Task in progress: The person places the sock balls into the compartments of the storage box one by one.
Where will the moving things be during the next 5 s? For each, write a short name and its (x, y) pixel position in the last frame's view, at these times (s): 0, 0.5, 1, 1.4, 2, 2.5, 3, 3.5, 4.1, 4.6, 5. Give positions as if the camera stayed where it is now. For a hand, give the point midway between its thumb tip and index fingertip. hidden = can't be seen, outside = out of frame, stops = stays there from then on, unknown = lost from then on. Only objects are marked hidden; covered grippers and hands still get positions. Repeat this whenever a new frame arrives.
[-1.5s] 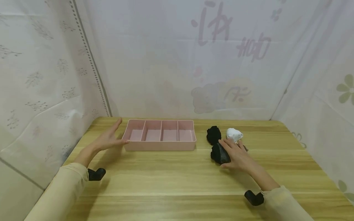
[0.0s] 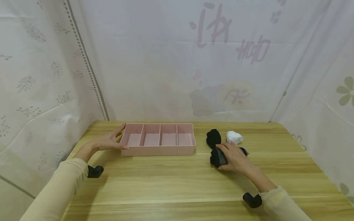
grey and black sock ball: (219, 157) (212, 145) (197, 133) (190, 133) (185, 135) stops
right hand: (214, 158) (208, 146) (192, 133) (184, 133) (179, 135) (179, 137) (179, 138) (179, 136) (197, 135) (216, 139) (231, 149)

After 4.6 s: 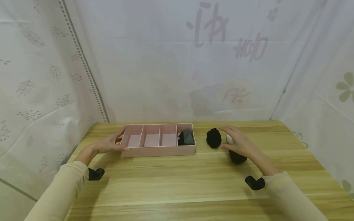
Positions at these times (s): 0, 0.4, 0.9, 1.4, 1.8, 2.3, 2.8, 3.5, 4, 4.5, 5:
brown striped sock ball: (238, 157) (238, 157) (237, 154) (237, 154) (230, 150) (202, 134) (177, 131) (170, 133) (166, 135) (166, 138) (166, 140)
right hand: (216, 138) (231, 148) (230, 153) (232, 155) (225, 149) (196, 134) (172, 131) (165, 132) (161, 135) (162, 138) (163, 140)

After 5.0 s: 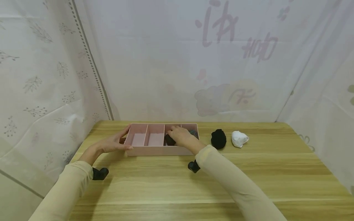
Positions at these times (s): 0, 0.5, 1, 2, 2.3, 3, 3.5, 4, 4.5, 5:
black sock ball: (218, 139) (218, 139) (218, 139) (218, 139) (218, 139) (217, 138) (217, 137) (213, 129) (195, 123) (171, 124)
right hand: (167, 140) (166, 140) (172, 135) (213, 137) (213, 139) (211, 139) (211, 139) (207, 131) (189, 125) (165, 125)

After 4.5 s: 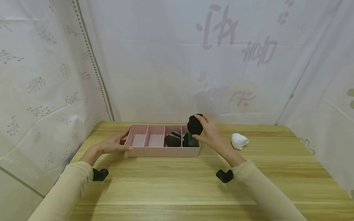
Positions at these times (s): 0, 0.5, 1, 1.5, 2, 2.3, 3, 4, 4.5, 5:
black sock ball: (195, 125) (171, 125) (162, 128) (157, 131) (154, 133) (153, 136) (153, 139) stops
right hand: (189, 126) (165, 126) (155, 130) (150, 133) (147, 135) (147, 137) (148, 141) (154, 137) (176, 132) (202, 132)

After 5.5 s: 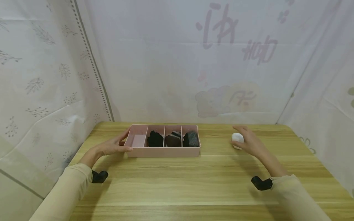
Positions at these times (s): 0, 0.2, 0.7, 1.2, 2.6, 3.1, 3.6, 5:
white sock ball: (238, 140) (239, 140) (238, 140) (237, 140) (233, 136) (210, 123) (185, 121) (137, 138)
right hand: (229, 135) (232, 138) (232, 141) (233, 141) (232, 135) (210, 122) (184, 120) (134, 136)

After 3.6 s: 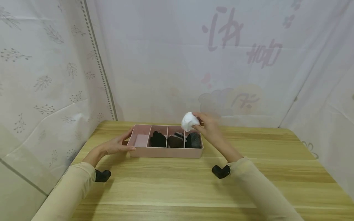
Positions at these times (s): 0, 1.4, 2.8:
white sock ball: (190, 122) (141, 137) (139, 142)
right hand: (188, 121) (138, 135) (134, 141)

